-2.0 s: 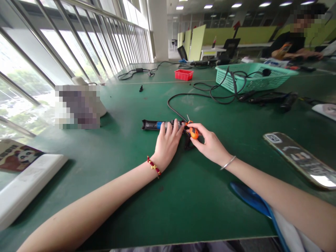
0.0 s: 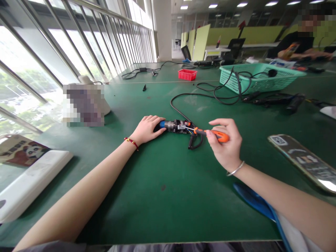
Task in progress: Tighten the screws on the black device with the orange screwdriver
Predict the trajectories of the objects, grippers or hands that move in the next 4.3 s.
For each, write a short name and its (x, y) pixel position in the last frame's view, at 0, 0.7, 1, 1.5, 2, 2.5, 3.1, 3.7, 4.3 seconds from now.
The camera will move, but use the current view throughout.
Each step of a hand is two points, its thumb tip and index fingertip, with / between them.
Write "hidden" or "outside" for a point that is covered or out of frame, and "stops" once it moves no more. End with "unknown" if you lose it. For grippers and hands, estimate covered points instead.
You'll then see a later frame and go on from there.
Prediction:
orange and gray screwdriver: (209, 134) (206, 130) (208, 131) (207, 136) (206, 140) (205, 139) (203, 140) (200, 140) (199, 140)
left hand: (166, 129)/(165, 121) (175, 129)/(174, 118) (177, 131)/(175, 119) (177, 133)/(175, 119) (176, 133)/(175, 120) (176, 133)/(175, 121) (176, 133)/(175, 120) stops
right hand: (205, 131)/(211, 126) (205, 133)/(213, 122) (203, 133)/(214, 122) (202, 136)/(210, 128) (200, 140)/(205, 133) (199, 141)/(203, 135) (203, 141)/(200, 139) (199, 144)/(202, 135) (199, 146)/(202, 137)

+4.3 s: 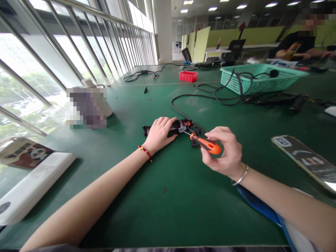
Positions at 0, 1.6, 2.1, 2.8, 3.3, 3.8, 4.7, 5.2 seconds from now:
orange and gray screwdriver: (202, 142) (206, 130) (206, 130) (205, 135) (206, 136) (204, 133) (205, 143) (219, 128)
right hand: (201, 148)/(205, 139) (206, 136)/(213, 124) (206, 135)/(212, 125) (203, 138)/(208, 130) (205, 140)/(210, 131) (204, 142)/(210, 131) (203, 143)/(201, 146) (224, 123)/(218, 128)

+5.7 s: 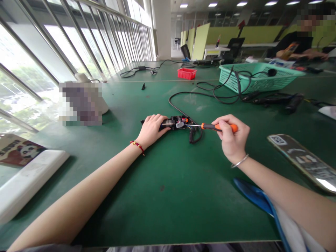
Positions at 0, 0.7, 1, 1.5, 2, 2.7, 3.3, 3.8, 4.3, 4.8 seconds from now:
orange and gray screwdriver: (214, 127) (212, 128) (207, 123) (204, 124) (205, 125) (205, 123) (204, 127) (202, 126) (203, 126) (203, 123)
left hand: (170, 128)/(168, 121) (170, 128)/(167, 121) (167, 126)/(164, 120) (164, 126)/(160, 121) stops
right hand: (219, 121)/(213, 127) (215, 125)/(212, 126) (208, 126)/(211, 118) (205, 126)/(211, 117) (205, 124)/(212, 125) (205, 126)/(214, 118) (203, 126)/(208, 125) (202, 126)/(206, 125) (204, 125)/(203, 122) (205, 127)/(211, 117)

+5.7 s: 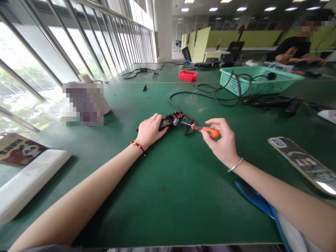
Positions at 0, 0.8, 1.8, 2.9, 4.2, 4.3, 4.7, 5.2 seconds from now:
right hand: (202, 132)/(206, 125) (204, 131)/(209, 125) (208, 126)/(207, 126) (203, 133)/(206, 128) stops

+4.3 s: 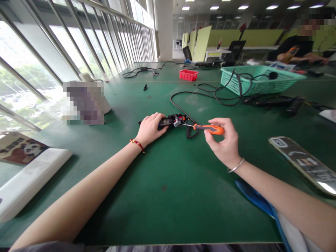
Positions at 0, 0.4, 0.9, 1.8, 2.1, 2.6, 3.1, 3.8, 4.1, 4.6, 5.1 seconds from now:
orange and gray screwdriver: (205, 128) (205, 128) (205, 128) (194, 142) (193, 142) (193, 143) (193, 143) (199, 133) (204, 128) (199, 131) (202, 128)
black corded device with blue band: (165, 122) (165, 122) (165, 122) (136, 121) (117, 116) (116, 115) (118, 115) (155, 120) (178, 137) (176, 132) (177, 130)
left hand: (166, 127)/(166, 120) (166, 127)/(166, 120) (166, 127)/(166, 120) (144, 122)/(138, 120) (126, 123)/(111, 119) (125, 126)/(109, 120) (121, 124)/(110, 113) (157, 126)/(152, 122) (176, 142)/(181, 132) (142, 118)/(144, 112) (136, 123)/(138, 124)
right hand: (205, 132)/(209, 125) (205, 132)/(208, 125) (205, 133)/(207, 126) (192, 149)/(186, 144) (192, 149)/(186, 145) (192, 150)/(185, 145) (192, 150)/(185, 145) (199, 138)/(192, 134) (201, 134)/(197, 126) (194, 142)/(193, 129) (196, 138)/(198, 129)

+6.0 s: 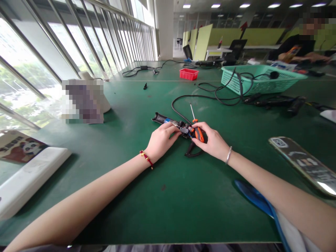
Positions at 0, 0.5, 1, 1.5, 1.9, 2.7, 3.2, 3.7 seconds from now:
left hand: (180, 133)/(181, 133) (180, 129)/(183, 128) (179, 130)/(181, 128) (177, 131)/(179, 126) (174, 136)/(173, 133) (181, 139)/(183, 141) (181, 132)/(184, 131) (183, 133)/(186, 131)

